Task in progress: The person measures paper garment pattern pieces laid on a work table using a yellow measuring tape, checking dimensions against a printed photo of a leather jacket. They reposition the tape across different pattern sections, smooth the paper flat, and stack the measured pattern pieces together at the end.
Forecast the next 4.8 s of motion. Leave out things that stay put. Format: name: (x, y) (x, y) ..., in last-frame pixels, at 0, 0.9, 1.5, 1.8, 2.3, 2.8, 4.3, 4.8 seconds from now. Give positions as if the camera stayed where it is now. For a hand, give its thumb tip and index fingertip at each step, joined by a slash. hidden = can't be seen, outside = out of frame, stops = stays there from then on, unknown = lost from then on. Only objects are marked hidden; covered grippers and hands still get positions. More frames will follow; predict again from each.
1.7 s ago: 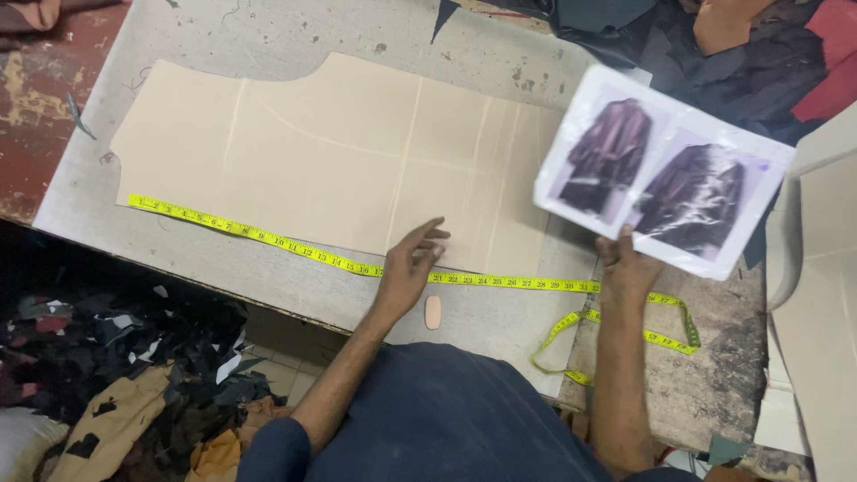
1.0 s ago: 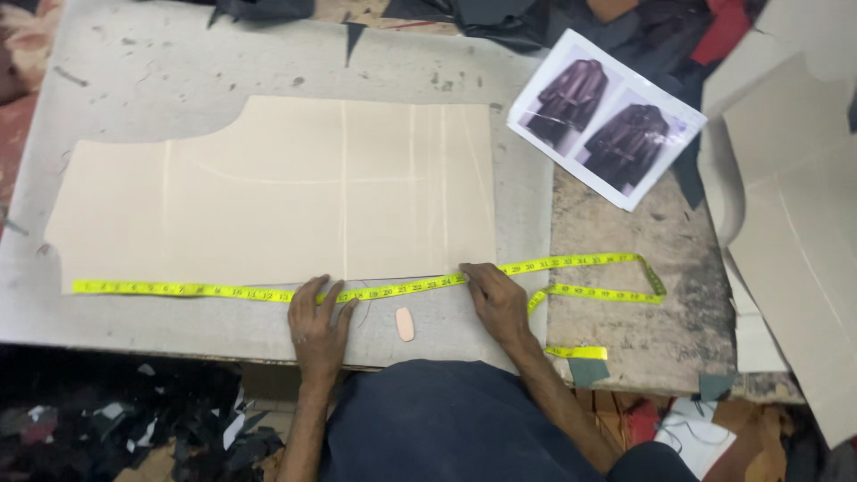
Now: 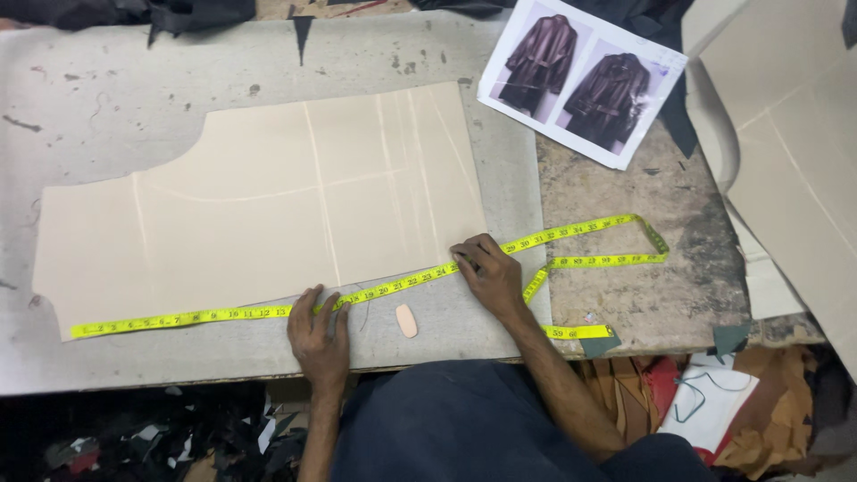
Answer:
yellow measuring tape: (426, 276) (402, 259) (443, 225) (429, 226) (450, 217) (473, 197) (503, 185) (525, 232)
left hand: (345, 309)/(336, 296) (329, 315)/(319, 312) (332, 308)/(326, 304) (326, 313)/(323, 308) (323, 317)/(320, 311) (322, 314)/(321, 310) (429, 317)/(430, 303) (428, 309)/(427, 285)
right hand: (456, 258)/(456, 249) (442, 247)/(428, 239) (312, 267)/(305, 213) (252, 277)/(237, 219) (259, 277)/(248, 212) (398, 243)/(398, 215) (609, 218)/(585, 187) (489, 293)/(484, 282)

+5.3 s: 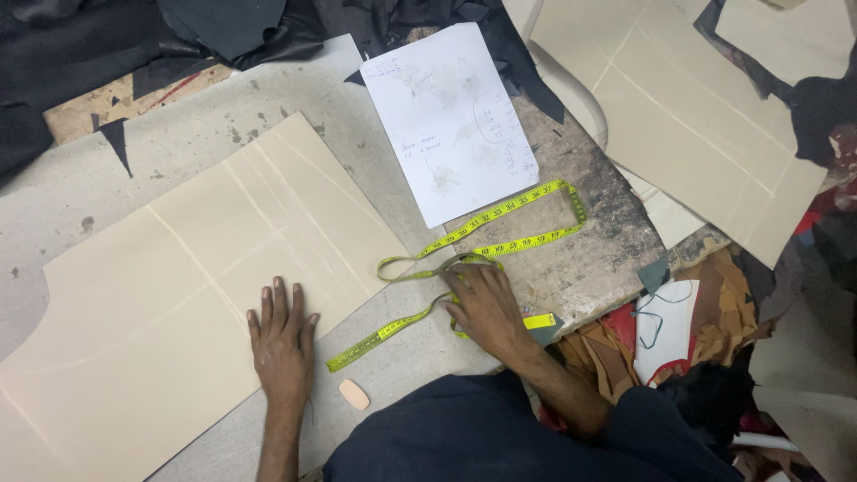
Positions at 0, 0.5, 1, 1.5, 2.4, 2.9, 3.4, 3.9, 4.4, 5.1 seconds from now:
beige paper pattern piece: (154, 311) (168, 280) (209, 260) stops
yellow measuring tape: (435, 261) (451, 250) (455, 259) (450, 300) (458, 383) outside (135, 438) (144, 445) (132, 437) (132, 437)
left hand: (314, 317)/(297, 287) (335, 251)/(313, 225) (380, 262)/(382, 234) (390, 471)/(356, 409) outside outside (86, 411)/(74, 402) (77, 401)/(62, 399) (71, 394)/(54, 396) (64, 398)/(51, 401)
right hand: (446, 305)/(447, 274) (422, 323)/(413, 310) (403, 327)/(404, 317) (402, 435)/(400, 417) (459, 466)/(480, 465) outside (157, 461)/(172, 464) (184, 473)/(197, 476) (176, 474)/(194, 479) (183, 472)/(203, 476)

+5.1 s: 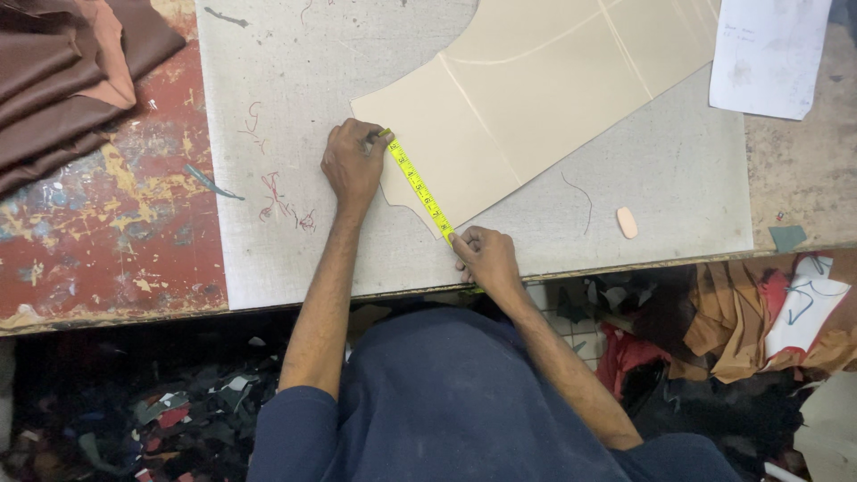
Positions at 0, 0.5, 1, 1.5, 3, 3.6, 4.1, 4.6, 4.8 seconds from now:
left hand: (389, 137)/(379, 135) (376, 126)/(368, 124) (378, 127)/(369, 122) (379, 129)/(368, 123) (378, 128)/(369, 124) (372, 121)/(363, 119) (376, 121)/(364, 115) stops

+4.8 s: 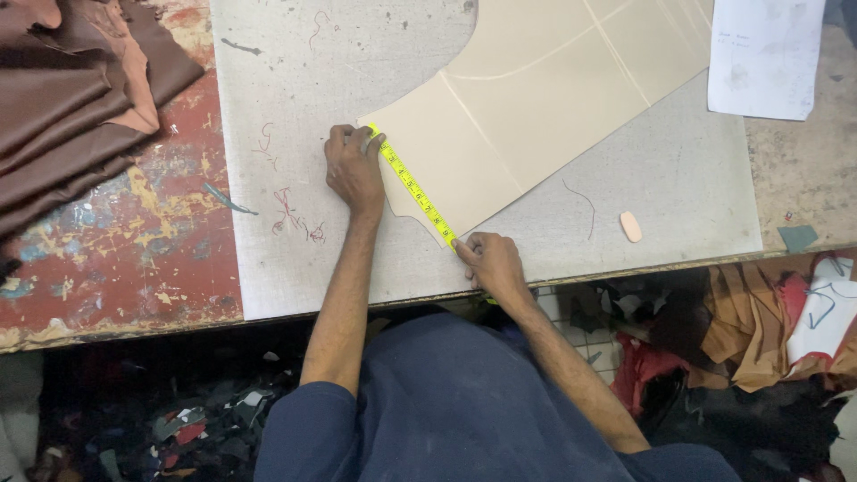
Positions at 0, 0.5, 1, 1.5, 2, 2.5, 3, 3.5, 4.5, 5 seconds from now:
yellow measuring tape: (419, 195) (420, 196) (418, 196) (413, 191) (449, 233) (525, 194) (526, 189) (535, 190) (547, 108) (553, 113)
left hand: (381, 138)/(368, 129) (378, 141)/(373, 130) (384, 160)/(371, 128) (385, 159)/(353, 118) (415, 155)/(414, 149) (476, 117)/(473, 115) (467, 116)/(464, 113) (464, 118)/(458, 115) (471, 28)/(468, 24) (480, 23)/(477, 17)
right hand: (455, 246)/(465, 264) (455, 245)/(464, 263) (454, 244)/(464, 265) (453, 246)/(463, 263) (479, 279)/(479, 291) (567, 263)/(559, 272) (574, 254)/(569, 268) (602, 251)/(590, 268) (608, 163)/(602, 189) (602, 180)/(595, 200)

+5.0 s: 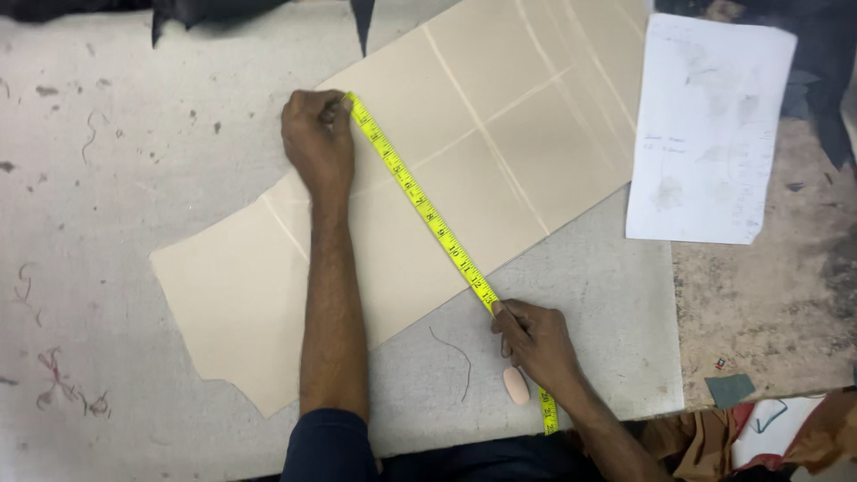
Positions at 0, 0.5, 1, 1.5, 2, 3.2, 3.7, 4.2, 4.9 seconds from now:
yellow measuring tape: (435, 224) (427, 228) (428, 231) (425, 227) (415, 233) (411, 232) (416, 239) stops
left hand: (344, 106)/(338, 100) (354, 108)/(350, 101) (358, 112)/(352, 105) (360, 113)/(337, 88) (334, 116)/(329, 109) (338, 112)/(328, 111) (343, 117)/(332, 116) (343, 118)/(332, 119) (342, 120)/(329, 110)
right hand: (494, 310)/(488, 329) (480, 327)/(482, 325) (480, 331)/(483, 325) (480, 329)/(485, 331) (471, 332)/(475, 336) (471, 336)/(474, 342) (473, 343)/(478, 337) (475, 347)/(481, 342) (477, 345)/(493, 352)

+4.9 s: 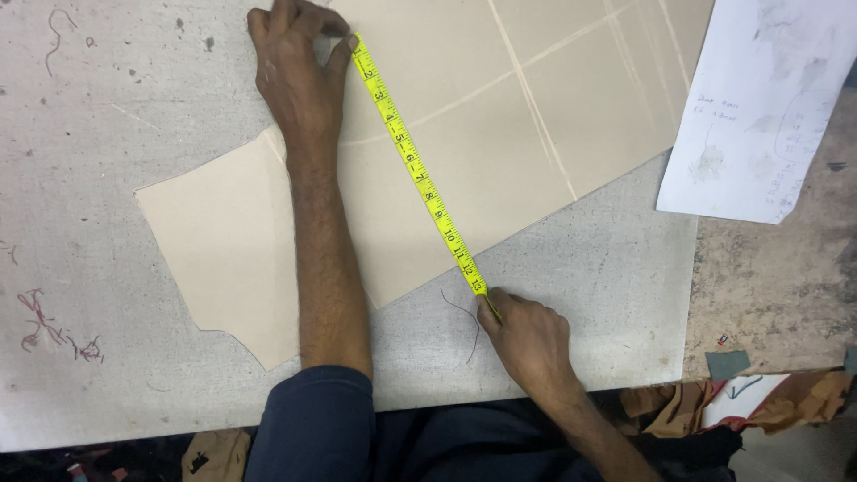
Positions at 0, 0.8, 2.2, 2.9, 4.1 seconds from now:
beige paper pattern piece: (428, 134) (428, 134) (435, 133) (346, 216) (327, 263)
yellow measuring tape: (427, 190) (447, 219) (471, 237) (374, 287) (512, 362)
pink oval tailor's chalk: (515, 359) (515, 359) (551, 157) (509, 245) (619, 400)
left hand: (350, 43)/(336, 30) (388, 103)/(350, 45) (400, 104)/(364, 50) (301, 159)/(285, 115) (313, 279)/(303, 181)
right hand: (479, 305)/(494, 312) (488, 306)/(500, 292) (544, 137)/(543, 139) (500, 235)/(499, 232) (605, 386)/(601, 369)

